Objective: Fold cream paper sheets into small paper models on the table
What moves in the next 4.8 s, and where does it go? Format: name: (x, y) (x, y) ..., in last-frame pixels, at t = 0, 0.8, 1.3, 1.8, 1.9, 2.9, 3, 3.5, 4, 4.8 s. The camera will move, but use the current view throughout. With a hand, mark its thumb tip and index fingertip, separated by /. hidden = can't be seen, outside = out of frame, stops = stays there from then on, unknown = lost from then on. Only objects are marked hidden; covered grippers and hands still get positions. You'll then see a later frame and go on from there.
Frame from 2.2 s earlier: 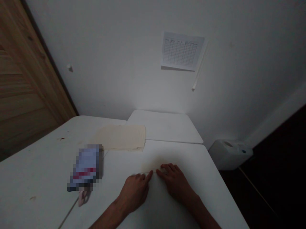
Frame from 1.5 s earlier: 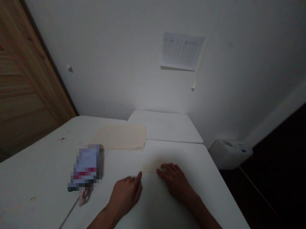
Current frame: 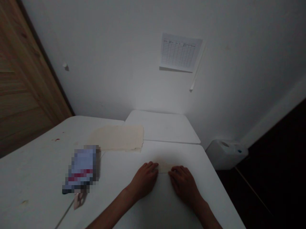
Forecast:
folded cream paper: (161, 167) (162, 165) (162, 167) (160, 167) (160, 167) (158, 167) (158, 167) (159, 165) (159, 161) (159, 162)
left hand: (155, 176)/(159, 174) (158, 176)/(165, 172) (147, 182)/(155, 174) (138, 181)/(146, 173) (139, 180)/(146, 173) (141, 172)/(144, 163) (141, 172)/(144, 164) (143, 167)/(144, 169) (144, 165)/(142, 164) (145, 166)/(143, 164)
right hand: (173, 178)/(168, 174) (173, 179)/(166, 172) (178, 180)/(173, 173) (178, 177)/(174, 173) (178, 176)/(174, 171) (176, 171)/(174, 168) (175, 170)/(174, 169) (176, 166)/(178, 165) (175, 165)/(176, 157) (174, 164)/(174, 166)

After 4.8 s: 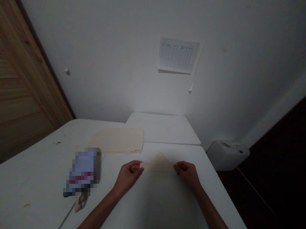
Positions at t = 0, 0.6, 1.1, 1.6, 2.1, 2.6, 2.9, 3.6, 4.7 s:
folded cream paper: (159, 163) (159, 166) (160, 173) (161, 172) (160, 170) (159, 170) stops
left hand: (145, 168)/(143, 166) (142, 167)/(144, 168) (146, 175)/(149, 168) (149, 176)/(150, 166) (150, 178)/(153, 169) (149, 177)/(153, 167) (148, 174)/(152, 169) (150, 175)/(153, 178) (148, 176)/(150, 175)
right hand: (174, 165)/(175, 167) (176, 166)/(174, 165) (177, 169)/(175, 169) (175, 166)/(174, 162) (172, 170)/(170, 162) (169, 172)/(166, 160) (171, 170)/(167, 169) (166, 175)/(165, 173) (160, 178)/(158, 178)

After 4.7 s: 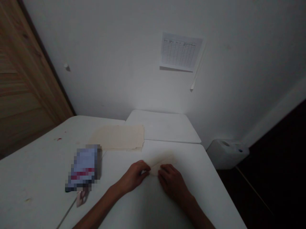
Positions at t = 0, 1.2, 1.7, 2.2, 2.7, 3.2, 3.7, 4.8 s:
left hand: (148, 173)/(150, 172) (147, 174)/(148, 177) (144, 181)/(151, 174) (140, 179)/(146, 173) (141, 181)/(148, 174) (140, 180)/(146, 173) (143, 183)/(152, 175) (141, 181)/(146, 173)
right hand: (161, 176)/(159, 175) (158, 178)/(152, 176) (158, 179)/(152, 175) (158, 178)/(152, 176) (158, 179)/(149, 173) (160, 180)/(154, 176) (160, 180)/(153, 176) (163, 180)/(156, 177)

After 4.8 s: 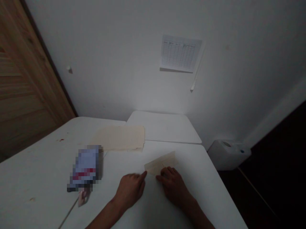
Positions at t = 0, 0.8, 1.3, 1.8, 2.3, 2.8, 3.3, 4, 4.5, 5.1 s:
folded cream paper: (160, 163) (161, 170) (163, 161) (162, 161) (160, 159) (160, 160) stops
left hand: (142, 181)/(147, 173) (146, 180)/(154, 175) (168, 179)/(167, 172) (167, 174)/(166, 176) (170, 169)/(169, 172) (169, 168)/(168, 170) (166, 167)/(168, 169) (162, 174)/(169, 174) stops
right hand: (164, 180)/(157, 178) (174, 162)/(171, 156) (172, 163)/(172, 151) (175, 162)/(174, 152) (182, 174)/(177, 172) (179, 175)/(173, 170) (178, 173)/(172, 167) (177, 175)/(170, 169) (180, 173)/(173, 166) (179, 175)/(170, 168)

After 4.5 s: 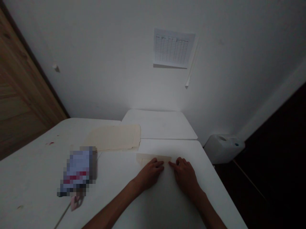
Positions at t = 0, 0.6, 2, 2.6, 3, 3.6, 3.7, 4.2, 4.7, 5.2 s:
folded cream paper: (155, 159) (155, 159) (152, 170) stops
left hand: (158, 171)/(164, 172) (159, 171)/(164, 172) (139, 163)/(142, 160) (137, 164)/(142, 167) (141, 172)/(143, 170) (146, 179)/(155, 168) (146, 179)/(155, 168) (142, 178)/(146, 168) (141, 171)/(141, 171) (141, 169)/(144, 162)
right hand: (176, 169)/(169, 163) (175, 171)/(167, 165) (166, 163)/(165, 162) (169, 164)/(164, 164) (169, 169)/(165, 166) (162, 170)/(155, 169) (162, 171)/(153, 169) (169, 174)/(159, 168) (164, 168)/(164, 167) (163, 167)/(162, 162)

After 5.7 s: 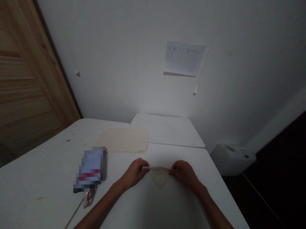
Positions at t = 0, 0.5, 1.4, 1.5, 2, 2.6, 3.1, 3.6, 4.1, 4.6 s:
folded cream paper: (160, 176) (161, 159) (165, 167) (165, 167) (162, 167) (154, 166) (154, 166) (155, 167) stops
left hand: (148, 169)/(149, 169) (145, 162)/(151, 160) (159, 183)/(165, 170) (159, 183)/(165, 170) (146, 185)/(151, 174) (146, 173)/(149, 172) (148, 167)/(150, 160) (150, 167)/(151, 171) (146, 172)/(152, 173) (141, 182)/(150, 176)
right hand: (172, 171)/(173, 171) (177, 163)/(173, 163) (174, 172)/(172, 172) (174, 172)/(172, 172) (173, 171)/(173, 173) (158, 169)/(156, 169) (158, 170)/(154, 166) (158, 168)/(155, 167) (157, 168)/(155, 168) (158, 169)/(152, 164)

